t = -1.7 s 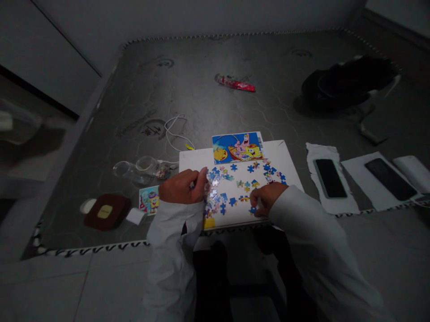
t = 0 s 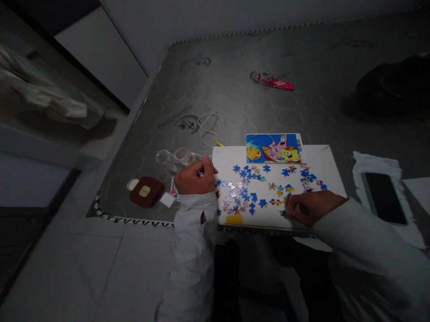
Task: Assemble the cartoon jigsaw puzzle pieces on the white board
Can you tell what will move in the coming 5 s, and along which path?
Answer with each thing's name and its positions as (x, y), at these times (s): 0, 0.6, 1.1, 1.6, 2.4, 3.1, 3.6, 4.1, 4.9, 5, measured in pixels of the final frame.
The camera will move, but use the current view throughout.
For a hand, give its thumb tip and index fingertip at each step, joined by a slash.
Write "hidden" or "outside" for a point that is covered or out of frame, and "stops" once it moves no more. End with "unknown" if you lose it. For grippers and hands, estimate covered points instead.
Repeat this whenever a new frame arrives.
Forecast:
blue jigsaw piece: (284, 213) (299, 199) (301, 213) (286, 188) (263, 188) stops
left hand: (208, 156)/(214, 169) (214, 157)/(220, 172) (220, 159)/(222, 171) (280, 201)/(276, 181) (261, 193)/(258, 183) (259, 193)/(260, 183) (271, 203)/(265, 194) (263, 194)/(257, 185) stops
right hand: (288, 213)/(293, 216) (304, 195)/(304, 197) (306, 208)/(310, 211) (291, 186)/(293, 189) (301, 184)/(307, 189) (302, 191)/(306, 193) (298, 200)/(298, 194) (295, 197)/(297, 194) (291, 192)/(296, 193) (291, 192)/(296, 192)

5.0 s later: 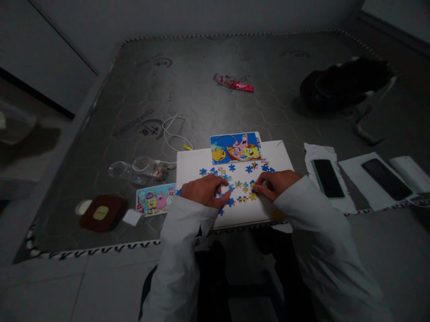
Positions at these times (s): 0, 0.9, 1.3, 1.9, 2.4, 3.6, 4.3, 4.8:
blue jigsaw piece: (231, 188) (237, 188) (238, 186) (247, 178) (248, 181) (249, 180) (249, 180) hidden
left hand: (228, 193)/(225, 184) (234, 193)/(231, 186) (233, 191)/(232, 183) (234, 188)/(232, 183) (234, 190)/(235, 183) (236, 194)/(234, 187) (235, 193)/(232, 186) (235, 194)/(236, 186)
right hand: (255, 187)/(260, 187) (240, 188)/(243, 188) (244, 184)/(245, 186) (250, 176)/(255, 179) (251, 179)/(256, 182) (260, 192)/(259, 186) (259, 191)/(258, 185) (252, 193)/(251, 188)

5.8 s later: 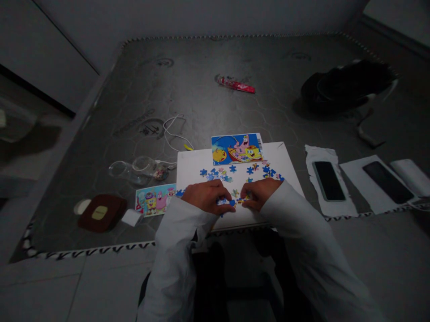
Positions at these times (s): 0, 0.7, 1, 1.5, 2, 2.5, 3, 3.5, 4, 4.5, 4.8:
left hand: (233, 210)/(229, 198) (233, 210)/(228, 199) (239, 210)/(234, 198) (241, 208)/(237, 199) (237, 204)/(233, 196) (238, 204)/(234, 196) (240, 205)/(243, 201) (241, 206)/(244, 202) (240, 205)/(244, 201) (240, 201)/(238, 194) (240, 201)/(239, 197)
right hand: (245, 203)/(244, 197) (251, 201)/(249, 193) (251, 197)/(251, 187) (252, 197)/(249, 189) (254, 198)/(250, 190) (253, 201)/(249, 192) (252, 201)/(248, 192) (252, 201)/(248, 192) (249, 203)/(247, 191) stops

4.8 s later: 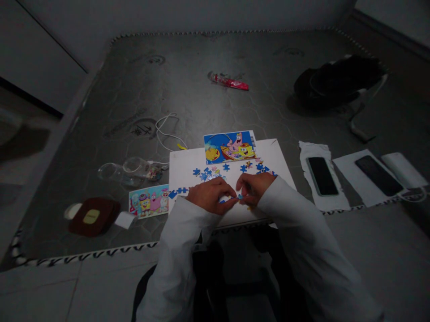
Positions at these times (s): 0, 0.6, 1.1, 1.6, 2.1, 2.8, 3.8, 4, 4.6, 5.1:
light blue and yellow jigsaw piece: (241, 197) (240, 180) (238, 181) (237, 181) (243, 179) (237, 183) hidden hidden hidden hidden
yellow and blue patterned jigsaw piece: (235, 192) (234, 179) (233, 180) (233, 181) (230, 182) (238, 200) (235, 204) stops
left hand: (234, 200)/(233, 196) (231, 183)/(232, 178) (232, 183)/(228, 174) (234, 183)/(230, 178) (229, 182)/(225, 180) (236, 204)/(234, 198) (237, 194)/(230, 195) (238, 196)/(231, 196) (250, 211)/(248, 205) (236, 203)/(231, 195)
right hand: (244, 201)/(238, 191) (242, 184)/(235, 180) (240, 181)/(231, 178) (237, 182)/(234, 182) (244, 177)/(242, 172) (239, 181)/(238, 176) (262, 195)/(261, 191) (262, 195)/(261, 190) (255, 195)/(257, 189) (258, 192)/(257, 185)

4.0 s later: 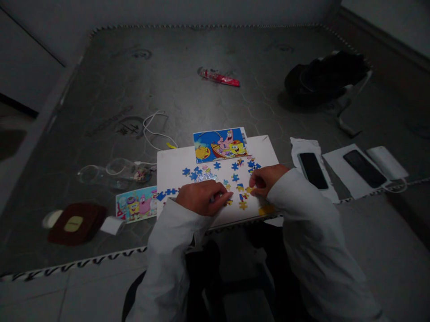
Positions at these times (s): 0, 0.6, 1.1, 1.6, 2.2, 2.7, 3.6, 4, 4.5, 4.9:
left hand: (230, 195)/(223, 195) (243, 209)/(240, 203) (228, 202)/(223, 194) (221, 191)/(216, 189) (214, 201)/(210, 192) (210, 199)/(207, 187) (214, 203)/(209, 189) (217, 210)/(215, 197) (213, 211)/(217, 199) (214, 211)/(214, 200)
right hand: (254, 192)/(253, 188) (247, 193)/(249, 187) (250, 190)/(249, 183) (245, 189)/(244, 181) stops

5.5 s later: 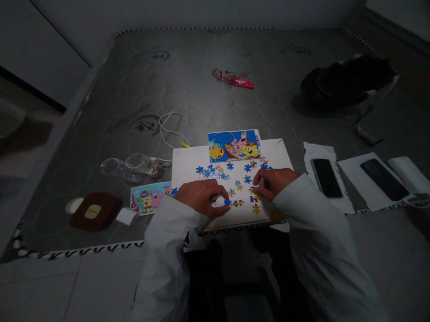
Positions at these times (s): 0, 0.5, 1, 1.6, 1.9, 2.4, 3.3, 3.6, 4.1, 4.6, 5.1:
left hand: (227, 207)/(225, 197) (226, 207)/(225, 197) (225, 207)/(226, 197) (228, 206)/(224, 205) (227, 202)/(225, 200) (229, 202)/(229, 196) (230, 204)/(228, 197) (232, 207)/(228, 196) (239, 213)/(234, 198) (239, 209)/(235, 202) (239, 210)/(236, 203)
right hand: (256, 190)/(257, 184) (256, 190)/(257, 185) (256, 189)/(257, 184) (255, 189)/(257, 184) (255, 190)/(256, 185) (253, 191)/(255, 187) (245, 203)/(246, 198) (247, 201)/(243, 197) (265, 192)/(266, 188) (255, 213)/(268, 209) (258, 211)/(264, 208)

